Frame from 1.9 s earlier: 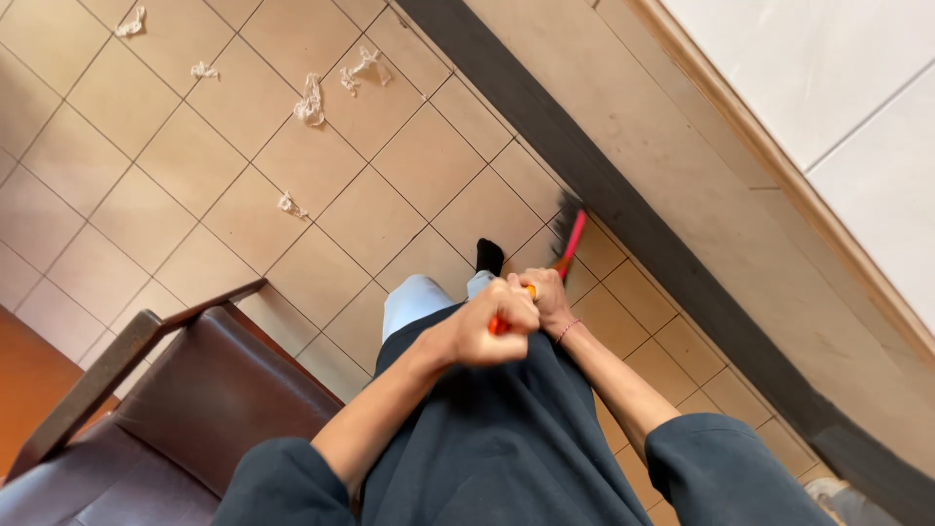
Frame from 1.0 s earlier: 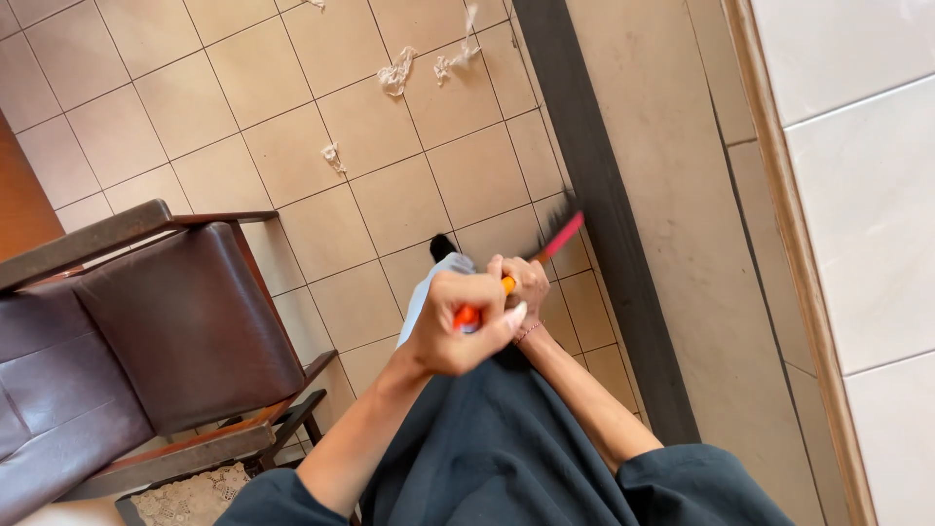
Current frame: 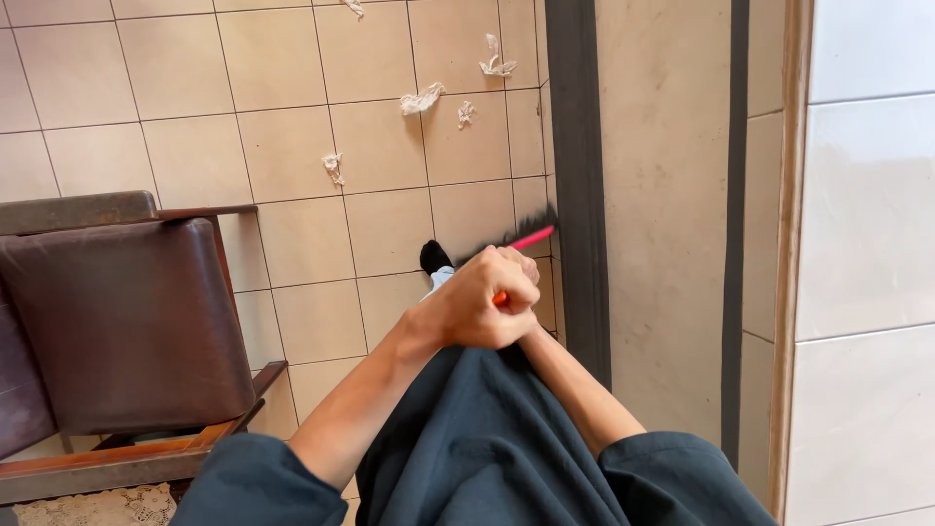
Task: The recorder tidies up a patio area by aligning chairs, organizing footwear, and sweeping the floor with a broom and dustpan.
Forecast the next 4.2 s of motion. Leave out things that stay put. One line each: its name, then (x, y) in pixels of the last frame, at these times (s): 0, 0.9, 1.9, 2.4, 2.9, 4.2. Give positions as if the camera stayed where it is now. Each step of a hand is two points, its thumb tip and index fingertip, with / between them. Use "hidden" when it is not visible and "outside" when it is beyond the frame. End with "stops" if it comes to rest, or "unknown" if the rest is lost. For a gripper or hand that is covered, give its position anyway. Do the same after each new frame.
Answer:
broom with orange handle and pink head: (514, 248) (463, 208) (344, 365) (356, 201) (213, 325) (28, 149)
left hand: (519, 321)/(494, 312) (501, 283)/(474, 284) (457, 349)/(445, 376) (422, 242)/(409, 269) (292, 341)/(266, 380) (55, 163)/(11, 183)
right hand: (487, 240)/(499, 262) (476, 226)/(469, 222) (403, 377)/(413, 357) (403, 215)/(406, 203) (300, 332)/(304, 318) (151, 196)/(150, 175)

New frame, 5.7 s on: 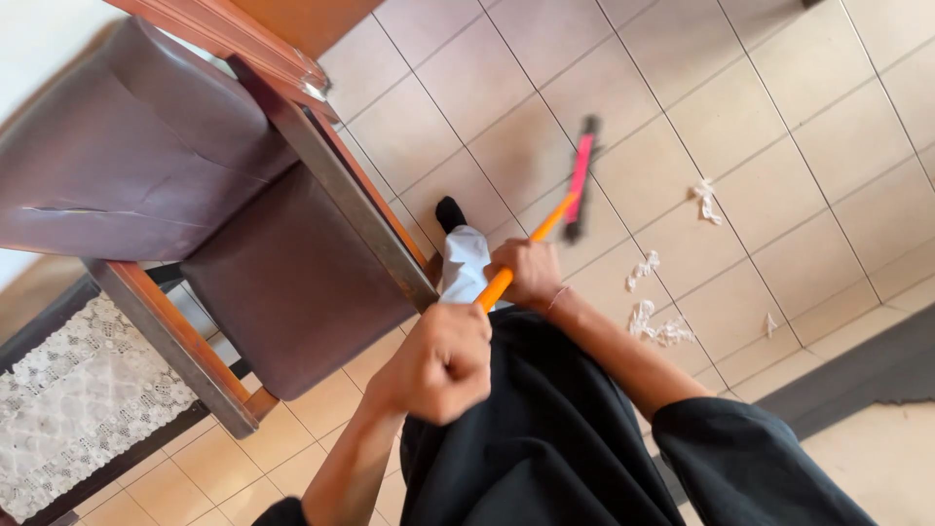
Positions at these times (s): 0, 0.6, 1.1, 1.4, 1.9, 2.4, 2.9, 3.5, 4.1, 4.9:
broom with orange handle and pink head: (539, 235) (411, 127) (333, 50) (331, 19) outside outside outside outside outside outside
left hand: (479, 372)/(442, 371) (436, 227)/(401, 221) (266, 169)/(218, 161) (375, 113)/(340, 103) outside outside outside outside outside outside
right hand: (490, 271)/(504, 273) (420, 180)/(422, 175) (325, 137)/(340, 139) (344, 98)/(353, 96) outside outside outside outside outside outside

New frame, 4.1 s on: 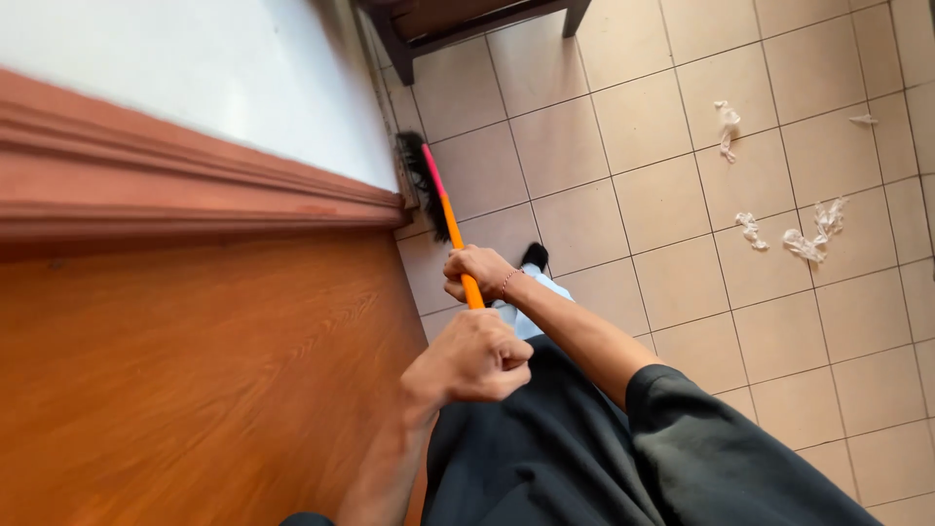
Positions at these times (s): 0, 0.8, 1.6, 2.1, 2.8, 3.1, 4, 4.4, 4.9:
broom with orange handle and pink head: (457, 243) (525, 87) (702, 42) (733, 94) (808, 213) (833, 72) outside outside outside
left hand: (517, 367)/(490, 365) (569, 168)/(539, 164) (676, 95)/(648, 83) (732, 168)/(718, 152) (838, 139)/(821, 108) (863, 58)/(863, 28) outside outside outside
right hand: (452, 280)/(468, 278) (474, 162)/(493, 161) (618, 109)/(632, 110) (642, 150)/(650, 156) (716, 190)/(715, 206) (727, 92)/(734, 103) (822, 169)/(833, 186) (842, 174)/(847, 183) outside

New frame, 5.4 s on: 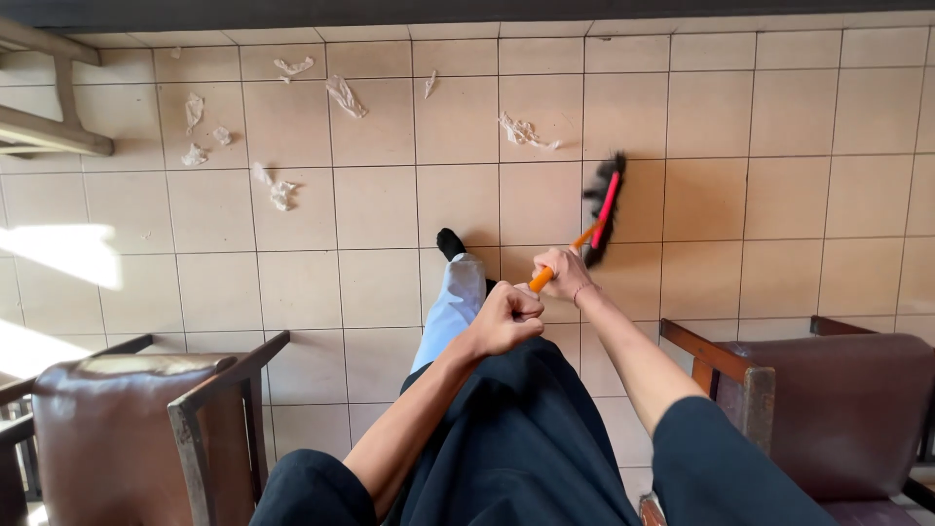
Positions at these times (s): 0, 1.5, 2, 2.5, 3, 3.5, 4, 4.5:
broom with orange handle and pink head: (579, 243) (665, 36) outside outside (309, 32) (205, 6) (179, 119) (142, 50)
left hand: (533, 323)/(507, 315) (639, 81)/(612, 74) outside outside (354, 40)/(335, 59) (170, 13)/(153, 53) (200, 100)/(181, 118) (113, 73)/(90, 102)
right hand: (532, 272)/(546, 272) (621, 107)/(629, 102) (522, 66)/(536, 53) (504, 65)/(520, 54) (352, 110)/(361, 94) (288, 99)/(297, 81) (253, 171)/(255, 156) (241, 124)/(244, 107)

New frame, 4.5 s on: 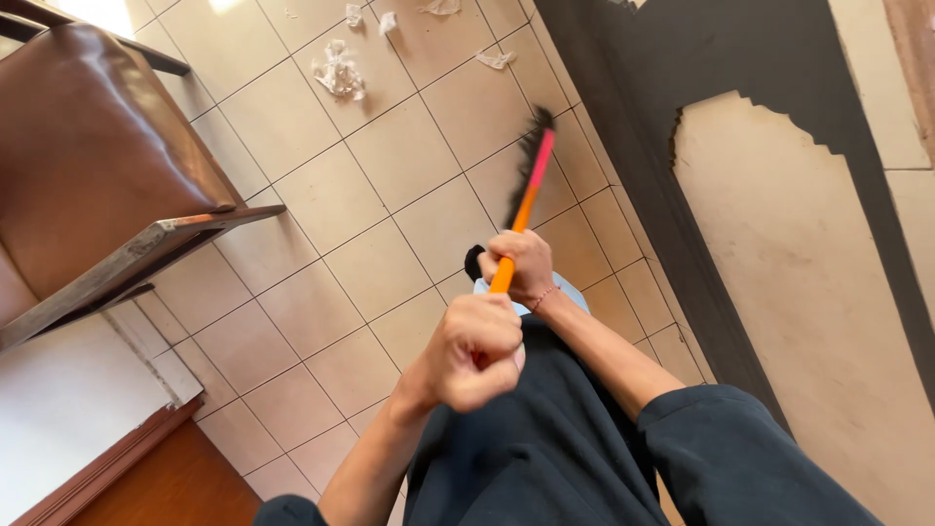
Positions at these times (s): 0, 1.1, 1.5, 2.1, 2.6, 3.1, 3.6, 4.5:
broom with orange handle and pink head: (519, 225) (486, 110) outside outside outside outside outside (346, 3)
left hand: (507, 360)/(473, 358) (486, 209)/(460, 215) outside/(392, 10) outside outside outside outside outside
right hand: (489, 262)/(506, 266) (473, 161)/(488, 156) (432, 44)/(452, 33) outside outside outside (386, 39)/(392, 14) (435, 23)/(426, 19)

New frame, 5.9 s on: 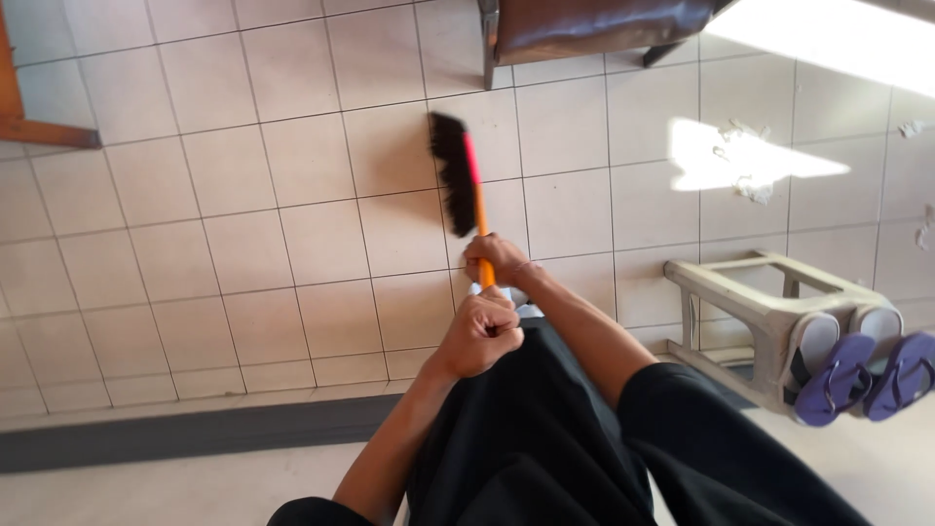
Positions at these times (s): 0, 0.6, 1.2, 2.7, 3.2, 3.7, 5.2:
broom with orange handle and pink head: (482, 229) (519, 170) (739, 118) outside outside outside outside
left hand: (516, 334)/(490, 337) (469, 290)/(438, 277) (721, 197)/(704, 177) outside outside outside outside
right hand: (470, 269)/(480, 265) (476, 213)/(491, 212) (660, 172)/(670, 169) outside (903, 13)/(919, 19) outside outside

